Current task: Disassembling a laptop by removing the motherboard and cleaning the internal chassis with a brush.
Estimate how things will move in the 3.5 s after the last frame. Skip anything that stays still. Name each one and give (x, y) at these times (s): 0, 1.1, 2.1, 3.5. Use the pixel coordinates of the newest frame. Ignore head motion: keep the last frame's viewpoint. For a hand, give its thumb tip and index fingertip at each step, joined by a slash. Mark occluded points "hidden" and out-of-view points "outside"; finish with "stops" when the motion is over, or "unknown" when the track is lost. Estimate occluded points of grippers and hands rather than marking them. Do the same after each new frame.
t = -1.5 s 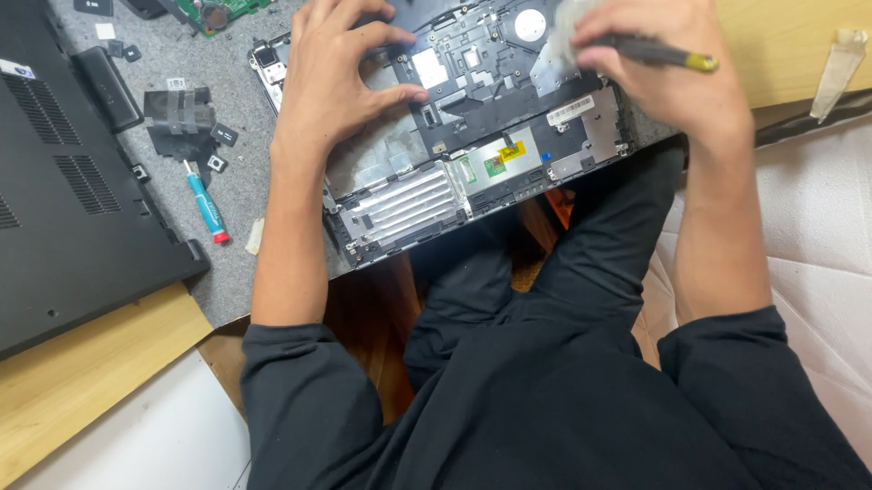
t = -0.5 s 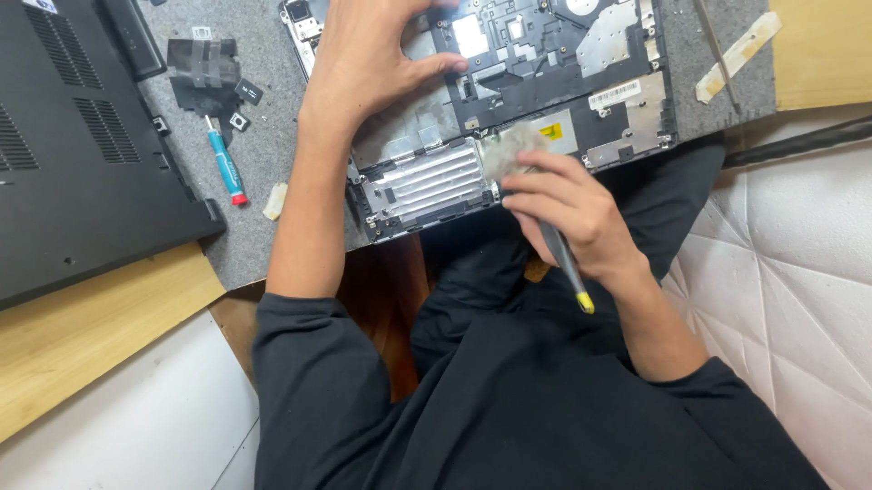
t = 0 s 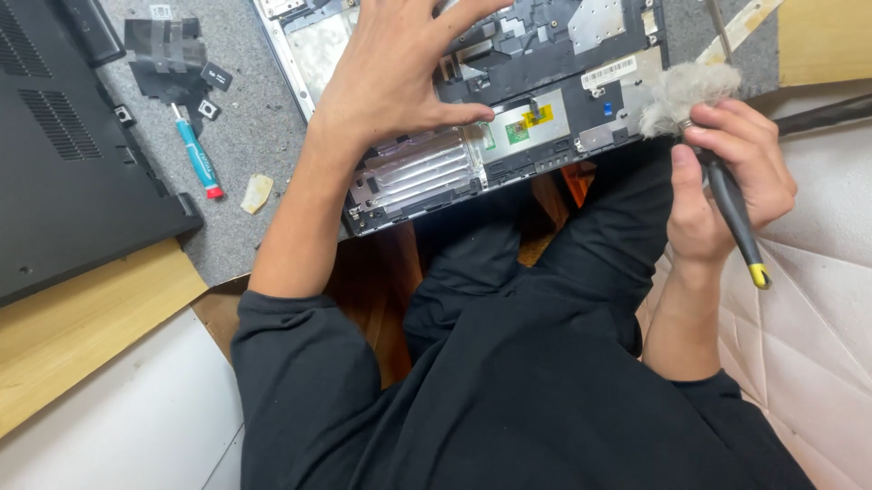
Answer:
brush with black handle, yellow tip and white bristles: (715, 170) (744, 61) (652, 159) (696, 134)
small blue piece: (608, 108) (715, 55) stops
left hand: (491, 113)/outside (487, 93)/(498, 16) (480, 117)/(503, 25) (477, 105)/(501, 25)
right hand: (680, 142)/(689, 135) (753, 13)/outside (626, 125)/(633, 116) (644, 112)/(645, 124)

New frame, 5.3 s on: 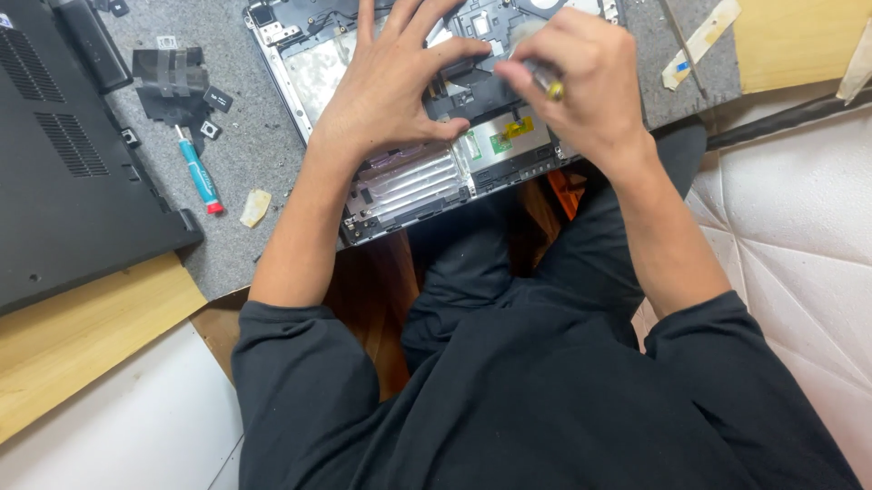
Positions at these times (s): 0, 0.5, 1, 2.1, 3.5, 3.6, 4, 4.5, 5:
brush with black handle, yellow tip and white bristles: (545, 78) (552, 80) (607, 27) (746, 10) (625, 49) (581, 104) (625, 78) (591, 108) (650, 78)
left hand: (466, 124)/(486, 50) (468, 123)/(480, 23) (468, 130)/(481, 6) (465, 124)/(482, 34) stops
right hand: (511, 49)/(522, 63) (517, 58)/(539, 53) (566, 9)/(583, 37) outside (577, 47)/(567, 39) (553, 83)/(542, 77) (572, 76)/(565, 74) (557, 101)/(546, 85) (593, 70)/(592, 48)

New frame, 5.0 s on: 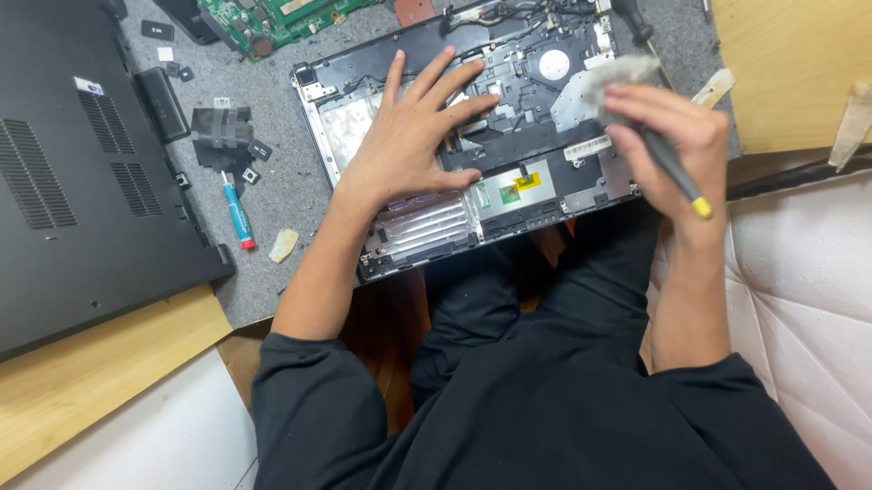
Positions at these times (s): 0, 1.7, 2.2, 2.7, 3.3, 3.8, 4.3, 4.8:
brush with black handle, yellow tip and white bristles: (651, 139) hidden hidden (666, 139) (661, 120) (653, 40) (639, 66) (625, 33)

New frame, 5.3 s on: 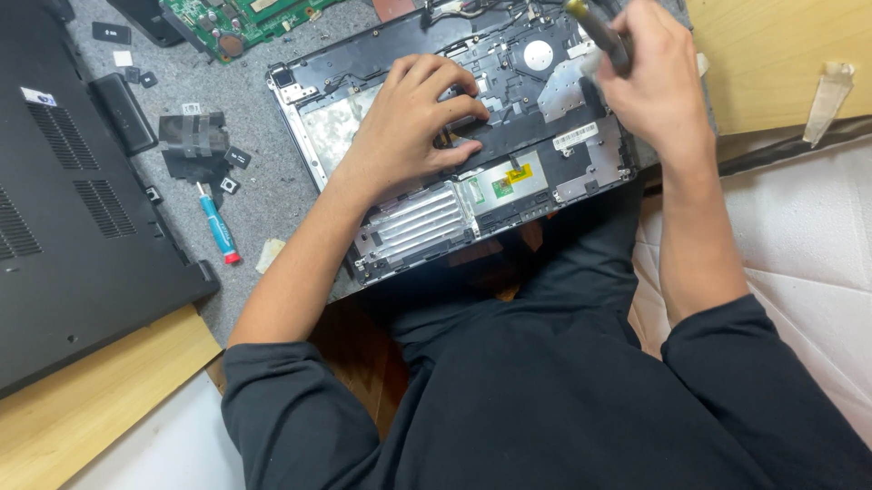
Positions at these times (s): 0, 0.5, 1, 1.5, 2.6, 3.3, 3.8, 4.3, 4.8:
brush with black handle, yellow tip and white bristles: (606, 44) (635, 164) (577, 219) (604, 193) (614, 200) (582, 177) (658, 133) stops
left hand: (480, 146)/(481, 116) (464, 128)/(479, 109) (459, 125)/(489, 89) (459, 123)/(484, 106) (469, 133)/(479, 106) (470, 132)/(479, 106) (472, 164)/(492, 109) (471, 179)/(497, 105) (449, 134)/(471, 79)
right hand: (608, 55)/(617, 47) (618, 133)/(615, 129) (561, 166)/(564, 163) (574, 163)/(570, 158) (572, 164)/(582, 146) (553, 162)/(557, 132) (597, 128)/(595, 117) (603, 125)/(592, 120) (603, 124)/(592, 119)

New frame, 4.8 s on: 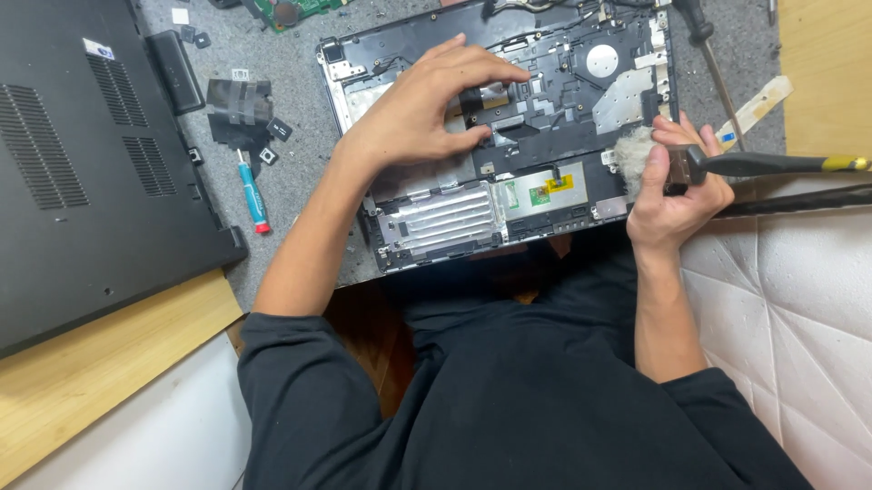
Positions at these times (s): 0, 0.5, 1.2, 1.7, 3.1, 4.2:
brush with black handle, yellow tip and white bristles: (719, 165) (718, 167) (715, 169) (717, 168) (727, 170) (668, 62)
left hand: (494, 133)/(527, 79) (494, 125)/(529, 83) (506, 121)/(503, 120) (507, 127)/(495, 127) (512, 132)/(511, 129) (509, 124)/(514, 123)
right hand: (660, 145)/(649, 137) (659, 147)/(650, 138) (659, 154)/(652, 139) (660, 153)/(652, 139) (679, 157)/(660, 142) (661, 86)/(656, 83)

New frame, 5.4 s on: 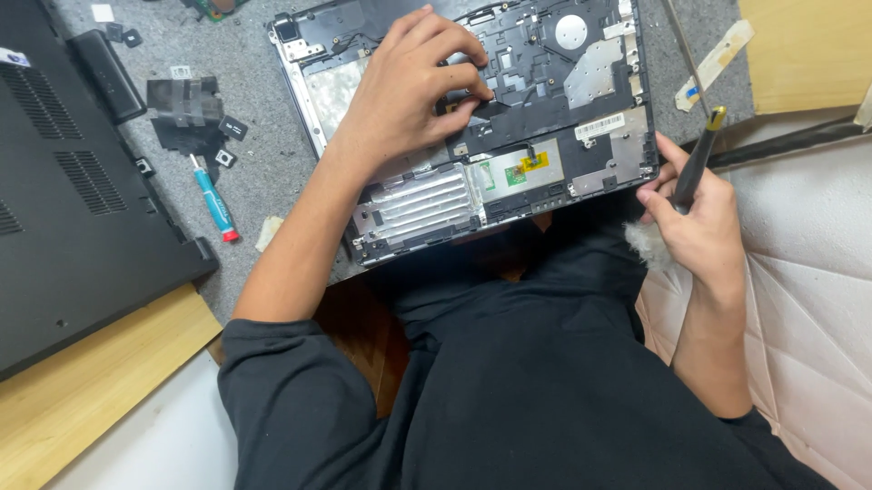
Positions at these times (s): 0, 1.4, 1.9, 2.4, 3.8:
brush with black handle, yellow tip and white bristles: (684, 188) (619, 235) (615, 236) (612, 234) (602, 227)
right hand: (645, 192)/(658, 136) (599, 221)/(603, 211) (595, 222)/(597, 211) (590, 222)/(592, 212) (581, 217)/(582, 211)

